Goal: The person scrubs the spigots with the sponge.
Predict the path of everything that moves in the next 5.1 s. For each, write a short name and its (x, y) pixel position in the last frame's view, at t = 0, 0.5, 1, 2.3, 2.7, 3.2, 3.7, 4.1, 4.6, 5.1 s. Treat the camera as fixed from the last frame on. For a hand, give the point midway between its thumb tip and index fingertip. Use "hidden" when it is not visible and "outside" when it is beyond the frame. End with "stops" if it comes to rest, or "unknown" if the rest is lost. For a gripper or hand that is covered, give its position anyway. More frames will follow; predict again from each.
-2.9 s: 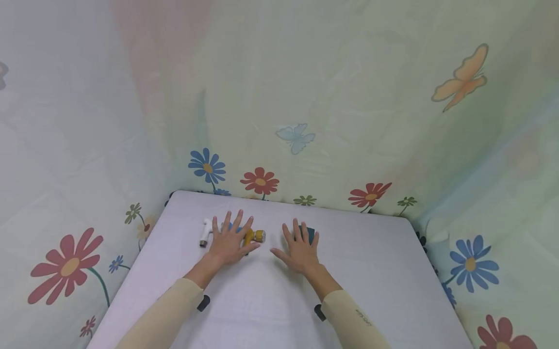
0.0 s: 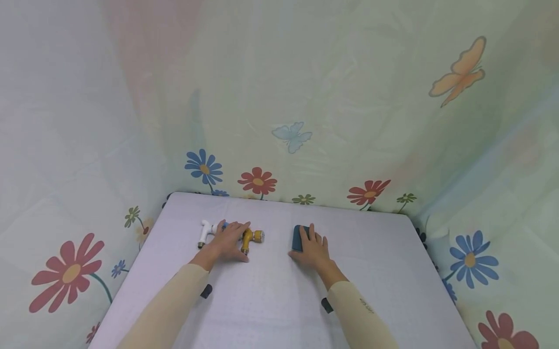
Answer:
dark blue sponge: (300, 238) (300, 238) hidden (298, 243) (297, 242) (287, 229) (281, 229) (276, 230) (270, 235) (268, 237)

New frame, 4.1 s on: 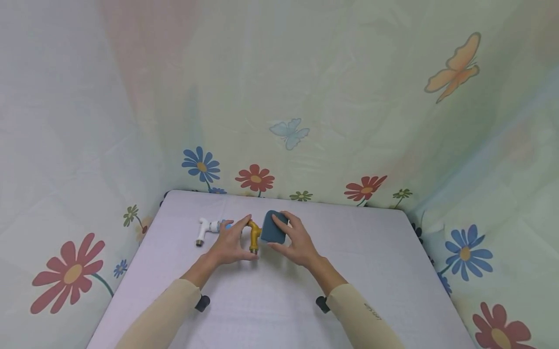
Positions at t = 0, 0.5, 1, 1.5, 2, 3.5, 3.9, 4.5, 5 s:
yellow spigot: (255, 234) (255, 232) (253, 224) (256, 236) (258, 249) (264, 237) (256, 233) (254, 228) (254, 228)
dark blue sponge: (274, 227) (268, 232) (265, 234) (264, 234) (266, 229) (278, 220) (273, 224) (266, 230) (267, 229)
right hand: (283, 230) (279, 235) (277, 235) (276, 236) (277, 232) (289, 220) (284, 226) (277, 233) (278, 232)

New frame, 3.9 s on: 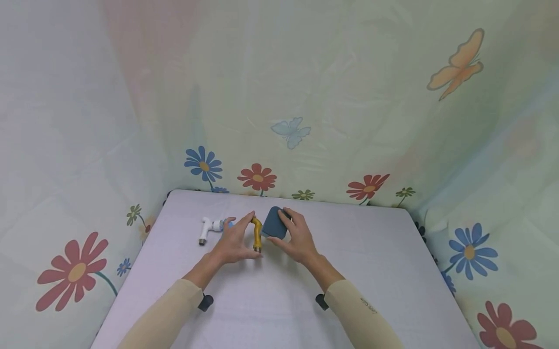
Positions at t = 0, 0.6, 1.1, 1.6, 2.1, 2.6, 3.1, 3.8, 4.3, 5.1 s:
right hand: (286, 225) (280, 232) (280, 231) (281, 228) (283, 224) (286, 222) (291, 221) (295, 222) stops

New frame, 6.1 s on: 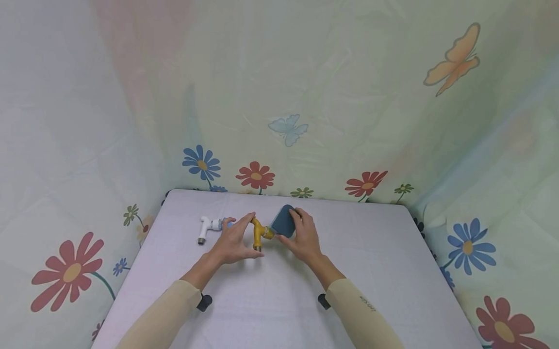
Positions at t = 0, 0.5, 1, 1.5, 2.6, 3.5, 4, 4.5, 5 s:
yellow spigot: (260, 231) (260, 230) (256, 219) (258, 220) (253, 223) (254, 226) (254, 228) (254, 231) (255, 232)
dark blue sponge: (284, 221) (288, 220) (285, 223) (282, 225) (278, 223) (274, 222) stops
left hand: (272, 233) (271, 232) (268, 222) (271, 223) (270, 230) (273, 228) (273, 231) stops
right hand: (295, 223) (299, 221) (297, 225) (293, 226) (289, 223) (286, 222) (281, 223) stops

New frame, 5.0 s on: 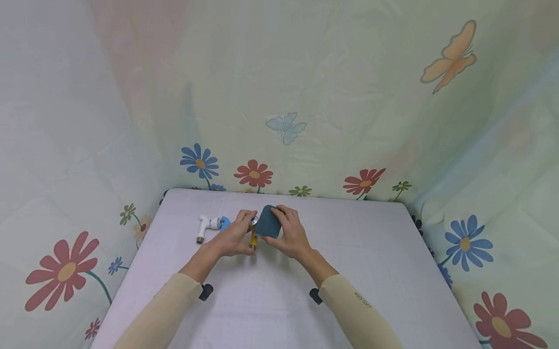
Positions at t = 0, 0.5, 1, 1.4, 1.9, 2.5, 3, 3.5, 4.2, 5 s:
dark blue sponge: (269, 222) (269, 222) (269, 222) (270, 221) (278, 216) (279, 215) (267, 222) (266, 222) (265, 219) (268, 216)
right hand: (278, 223) (279, 224) (279, 223) (281, 222) (290, 217) (290, 215) (276, 226) (274, 225) (273, 223) (275, 218)

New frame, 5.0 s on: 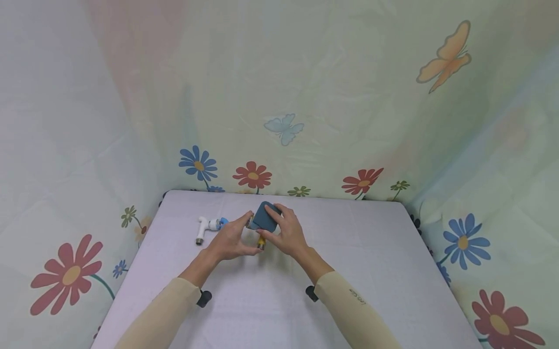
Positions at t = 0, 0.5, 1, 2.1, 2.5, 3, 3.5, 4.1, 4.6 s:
yellow spigot: (260, 238) (261, 235) (261, 231) (259, 229) (259, 228) (259, 228) (259, 228) (249, 220) (247, 219)
dark blue sponge: (266, 217) (267, 215) (272, 214) (270, 215) (273, 212) (277, 210) (278, 210) (266, 218) (263, 221)
right hand: (274, 219) (276, 217) (280, 216) (280, 216) (283, 213) (287, 212) (289, 211) (278, 220) (275, 224)

